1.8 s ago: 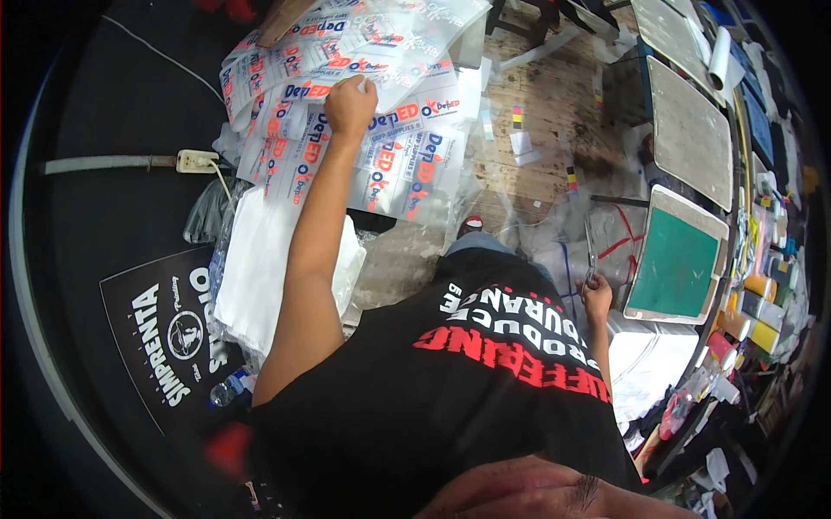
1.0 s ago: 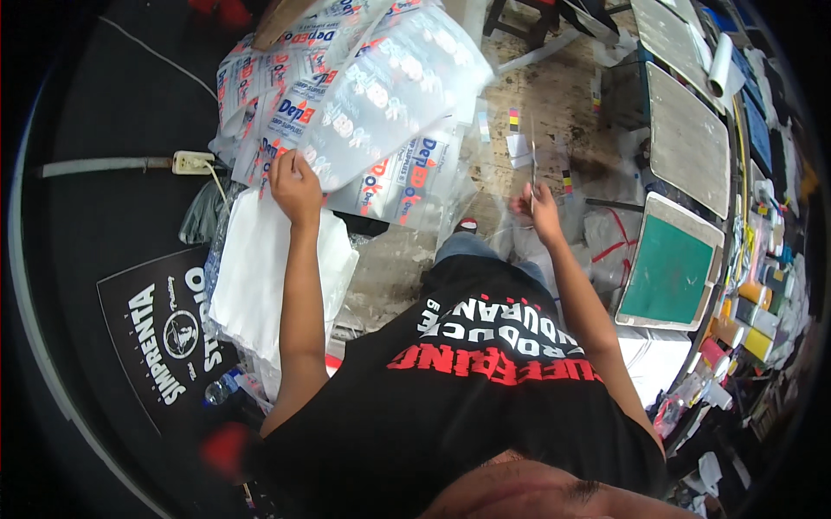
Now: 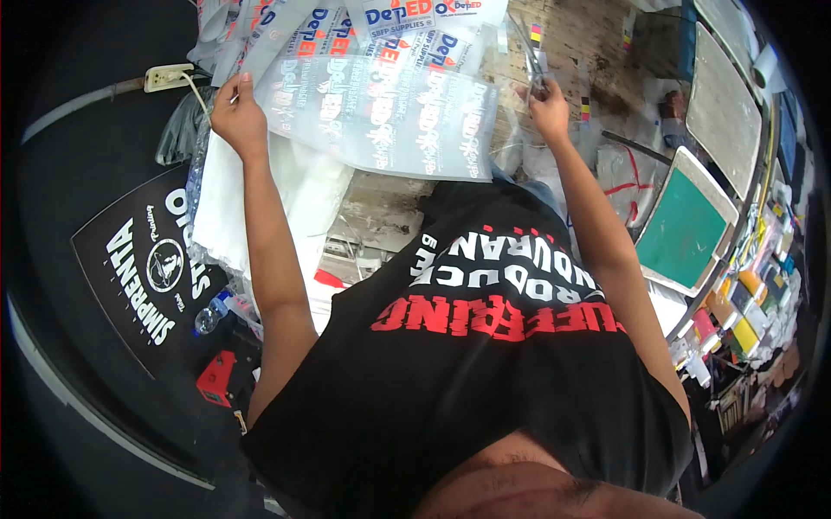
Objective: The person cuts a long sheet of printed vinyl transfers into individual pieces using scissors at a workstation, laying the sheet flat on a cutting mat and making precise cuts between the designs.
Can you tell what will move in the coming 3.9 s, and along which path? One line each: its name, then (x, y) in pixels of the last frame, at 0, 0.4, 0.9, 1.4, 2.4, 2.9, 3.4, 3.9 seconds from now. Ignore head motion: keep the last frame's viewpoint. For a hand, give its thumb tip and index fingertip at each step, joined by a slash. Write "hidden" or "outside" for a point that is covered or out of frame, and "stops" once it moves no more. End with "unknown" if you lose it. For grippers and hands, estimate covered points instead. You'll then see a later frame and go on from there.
metal scissors: (534, 62) outside outside (747, 223) (693, 278) (688, 265) (628, 283) (620, 297)
long printed transfer sheet: (377, 117) (364, 90) (559, 127) (701, 257) (712, 165) (696, 155) (689, 164) (684, 172)
left hand: (247, 76)/(244, 77) (232, 68)/(231, 59) (483, 41)/(492, 28) (742, 177)/(740, 170) (736, 68)/(736, 72) (724, 87)/(736, 93) (687, 119)/(678, 108) (677, 100)/(659, 93)
right hand: (518, 91)/(539, 81) outside (562, 99)/outside (711, 268)/(731, 223) (681, 273)/(686, 278) (685, 252)/(686, 269) (623, 264)/(613, 274) (615, 274)/(610, 284)

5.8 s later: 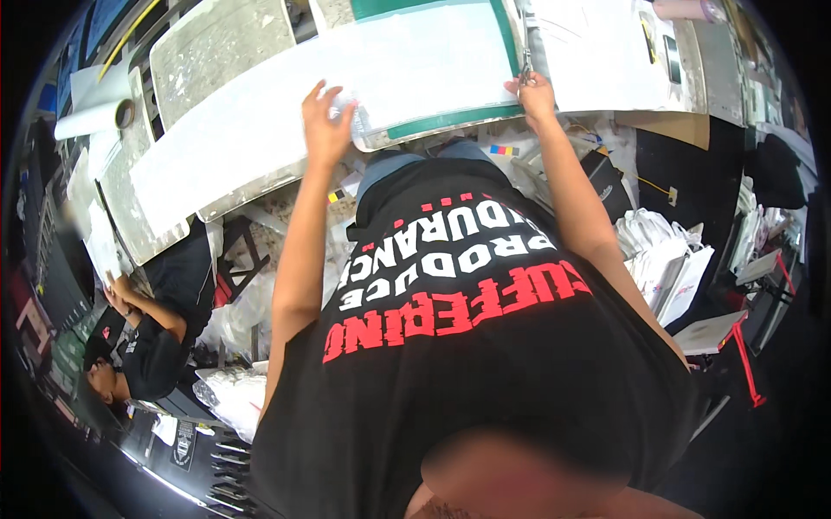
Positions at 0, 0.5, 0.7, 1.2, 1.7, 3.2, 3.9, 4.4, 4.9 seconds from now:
metal scissors: (526, 54) (521, 52) (520, 50) (516, 49) (517, 48) (488, 143) (524, 134) (473, 145) (466, 133)
long printed transfer sheet: (325, 93) (346, 79) (345, 78) (343, 77) (344, 78) (348, 88) (345, 90) stops
left hand: (331, 107)/(317, 93) (415, 83)/(393, 53) unknown
right hand: (507, 84)/(513, 75) (500, 75)/(510, 71) (497, 72)/(509, 69) (498, 71)/(510, 68) (499, 71)/(512, 67) (495, 163)/(480, 162) (517, 169)/(545, 141) (473, 162)/(471, 153) (470, 153)/(459, 148)

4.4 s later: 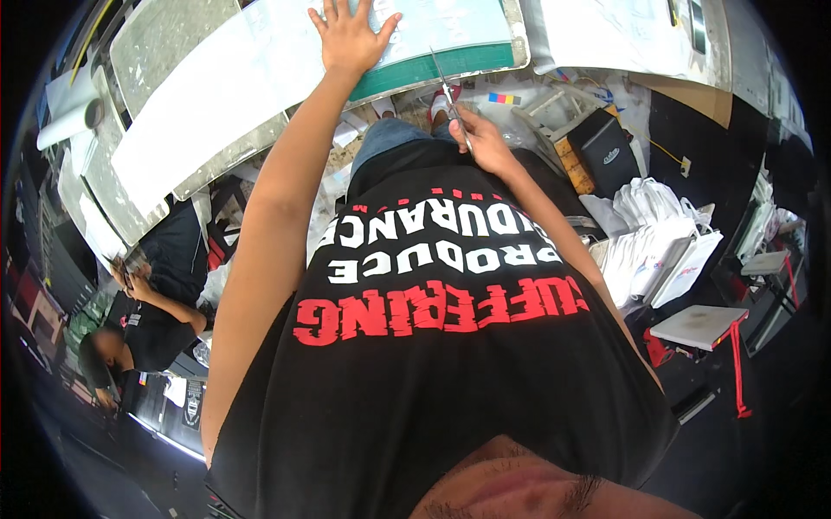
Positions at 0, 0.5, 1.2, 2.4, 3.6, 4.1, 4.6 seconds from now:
metal scissors: (451, 101) (443, 87) (443, 87) (441, 64) (474, 39) (411, 119) (397, 114)
long printed transfer sheet: (296, 54) (293, 56) (289, 58) (286, 55) (253, 70) (245, 78) hidden
right hand: (448, 121)/(451, 108) (444, 112)/(437, 104) (446, 114)/(436, 109) (432, 86)/(436, 91) (455, 53)/(463, 61) (420, 145)/(428, 167) (399, 135)/(397, 150)

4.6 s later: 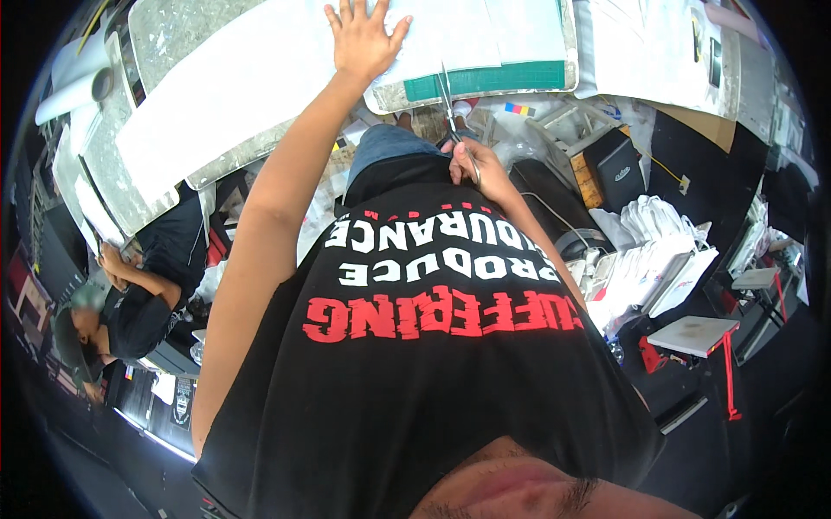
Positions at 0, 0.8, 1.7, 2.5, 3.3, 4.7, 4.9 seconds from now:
metal scissors: (452, 121) (452, 123) (451, 116) (452, 109) (451, 83) (582, 8) (574, 0)
long printed transfer sheet: hidden hidden hidden (285, 73) (264, 76) (270, 62) (270, 62)
cut transfer piece: (530, 29) (530, 29) (530, 29) (530, 29) (530, 29) (497, 7) outside
right hand: (457, 143)/(444, 156) (440, 142)/(446, 143) (441, 137)/(447, 134) (442, 127)/(445, 124) (437, 94)/(441, 104) (557, 16)/(586, 22) (553, 12)/(584, 16)

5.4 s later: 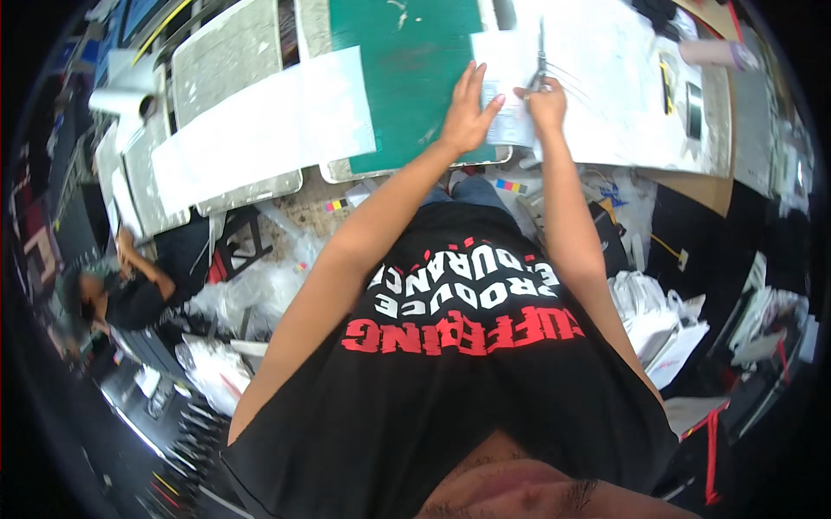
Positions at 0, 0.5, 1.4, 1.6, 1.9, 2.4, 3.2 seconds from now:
metal scissors: (540, 67) (665, 73) (511, 207) (476, 214) (466, 199) (478, 215) (453, 189)
long printed transfer sheet: (266, 126) (265, 128) (341, 120) (341, 123) (336, 125) stops
cut transfer piece: (509, 88) (581, 116) stops
left hand: (500, 101)/(478, 71) (305, 154)/(311, 157) (408, 92)/(390, 69) (419, 97)/(407, 63) stops
right hand: (519, 88)/(538, 80) (642, 89)/(664, 89) (515, 217)/(502, 208) (480, 242)/(477, 234) (472, 220)/(460, 224) (502, 223)/(464, 235) (455, 208)/(446, 206)

